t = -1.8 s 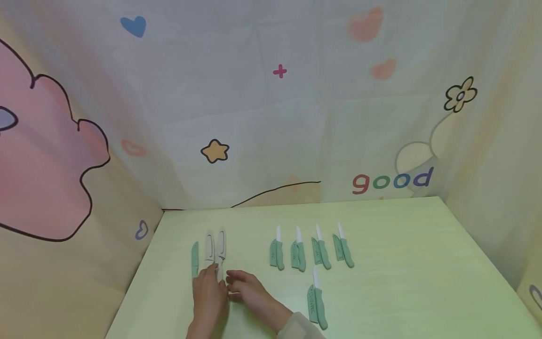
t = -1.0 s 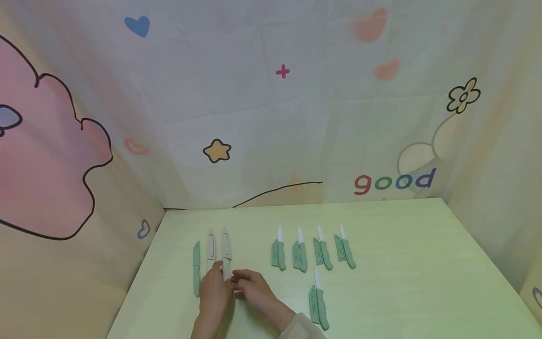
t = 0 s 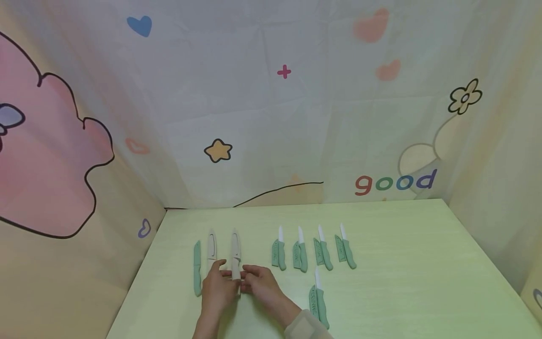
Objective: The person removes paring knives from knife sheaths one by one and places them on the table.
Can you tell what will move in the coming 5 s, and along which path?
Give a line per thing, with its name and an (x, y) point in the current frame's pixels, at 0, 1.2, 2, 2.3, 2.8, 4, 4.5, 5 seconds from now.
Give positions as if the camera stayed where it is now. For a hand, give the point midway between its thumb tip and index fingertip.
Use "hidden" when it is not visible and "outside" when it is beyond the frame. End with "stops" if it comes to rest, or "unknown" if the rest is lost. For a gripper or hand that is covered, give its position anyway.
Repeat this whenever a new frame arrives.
steel paring knife with white handle: (236, 265) (272, 264) (304, 272) (311, 276) (314, 278) (313, 280) (313, 285) (312, 290)
white knife sheath: (236, 244) (271, 239) (303, 245) (310, 249) (312, 251) (312, 253) (311, 257) (311, 260)
left hand: (235, 264) (276, 269) (305, 274) (312, 279) (314, 281) (314, 281) (307, 261) (309, 252)
right hand: (247, 266) (275, 263) (304, 271) (311, 276) (313, 278) (312, 279) (313, 283) (312, 288)

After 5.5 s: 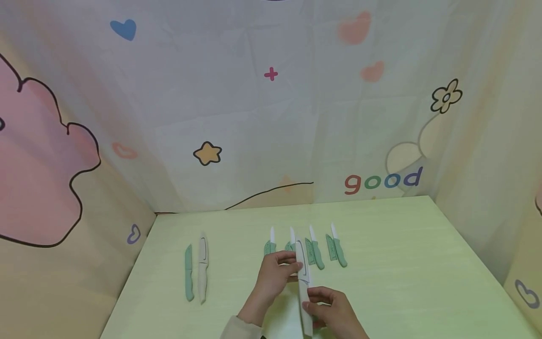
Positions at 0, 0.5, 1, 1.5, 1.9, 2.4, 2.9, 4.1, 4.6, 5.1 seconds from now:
steel paring knife with white handle: (304, 290) (303, 291) (302, 295) (301, 305) (300, 314) (301, 320) (301, 324) (309, 301) (306, 298) (301, 298)
white knife sheath: (302, 261) (301, 262) (300, 261) (297, 258) (294, 256) (294, 254) (286, 250) (297, 281) (296, 296) (291, 309)
left hand: (301, 253) (300, 254) (298, 254) (297, 252) (295, 252) (294, 248) (286, 244) (296, 275) (296, 290) (292, 304)
right hand: (303, 290) (302, 291) (301, 296) (300, 306) (300, 316) (303, 323) (304, 327) (307, 305) (305, 303) (299, 305)

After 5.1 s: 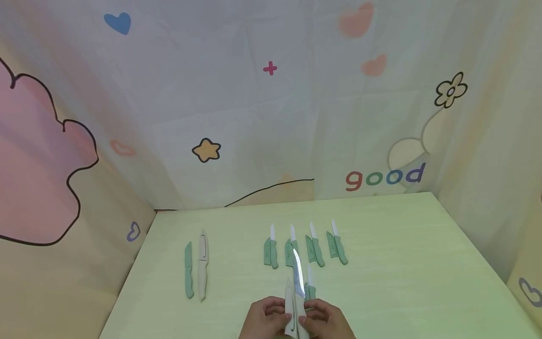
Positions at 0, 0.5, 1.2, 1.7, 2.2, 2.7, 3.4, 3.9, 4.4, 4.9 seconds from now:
steel paring knife with white handle: (300, 299) (291, 304) (282, 305) (281, 304) (282, 303) (283, 304) (284, 297) stops
white knife sheath: (290, 310) (282, 308) (271, 305) (269, 305) (270, 303) stops
left hand: (292, 302) (282, 309) (280, 309) (279, 310) (278, 309) (276, 308) (254, 296) (218, 280) (203, 275) (204, 271)
right hand: (299, 303) (292, 311) (287, 314) (288, 315) (289, 316) (288, 316) (278, 308) (254, 285) (225, 279) (216, 279)

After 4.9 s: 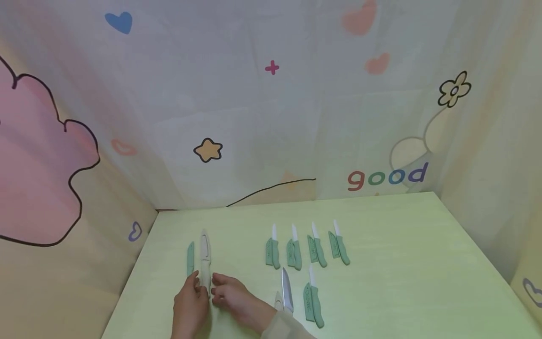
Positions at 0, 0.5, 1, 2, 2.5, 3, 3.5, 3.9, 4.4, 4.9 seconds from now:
steel paring knife with white handle: (206, 266) (209, 266) (213, 266) (231, 270) (241, 273) (257, 276) (277, 281) (293, 285) (315, 296) (327, 303)
white knife sheath: (205, 246) (207, 247) (210, 246) (227, 245) (237, 247) (254, 250) (274, 254) (290, 257) (312, 267) (324, 274)
left hand: (206, 271) (209, 266) (214, 267) (237, 275) (245, 271) (261, 271) (279, 277) (293, 282) (313, 293) (324, 300)
right hand: (218, 279) (222, 279) (227, 276) (236, 270) (245, 275) (261, 277) (278, 283) (294, 286) (313, 297) (325, 304)

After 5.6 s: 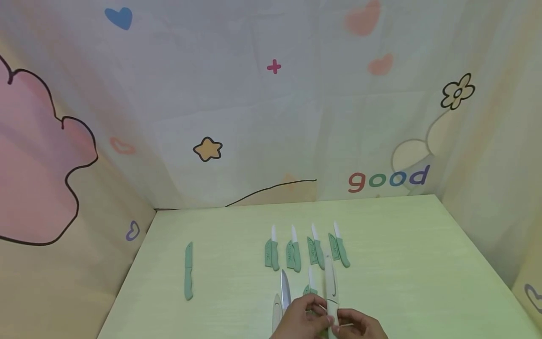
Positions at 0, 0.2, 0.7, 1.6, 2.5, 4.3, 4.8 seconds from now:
steel paring knife with white handle: (332, 310) (333, 311) (332, 313) (331, 315) (329, 321) (332, 324) (334, 322)
white knife sheath: (330, 279) (331, 280) (328, 282) (324, 276) (321, 270) (306, 262) (315, 273)
left hand: (329, 303) (327, 295) (326, 272) (321, 268) (319, 262) (306, 255) (314, 265)
right hand: (329, 310) (328, 312) (329, 314) (328, 315) (330, 322) (334, 326) unknown

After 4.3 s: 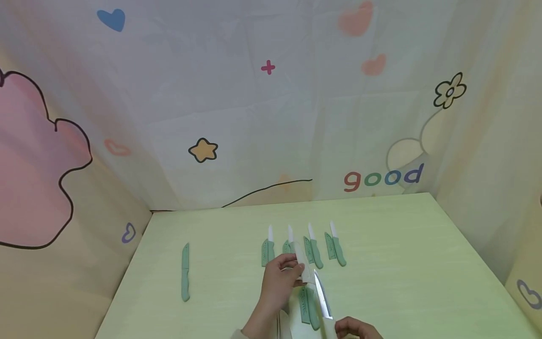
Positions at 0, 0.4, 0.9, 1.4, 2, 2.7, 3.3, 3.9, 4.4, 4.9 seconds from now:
steel paring knife with white handle: (329, 323) (330, 320) (332, 317) (335, 310) (339, 296) (343, 295) (342, 295) (343, 299) stops
white knife sheath: (302, 262) (311, 272) (316, 281) (315, 288) (328, 300) (332, 300) stops
left hand: (302, 255) (310, 264) (314, 273) (314, 279) (324, 295) (330, 297) (330, 292) (330, 294) (330, 299) (330, 302)

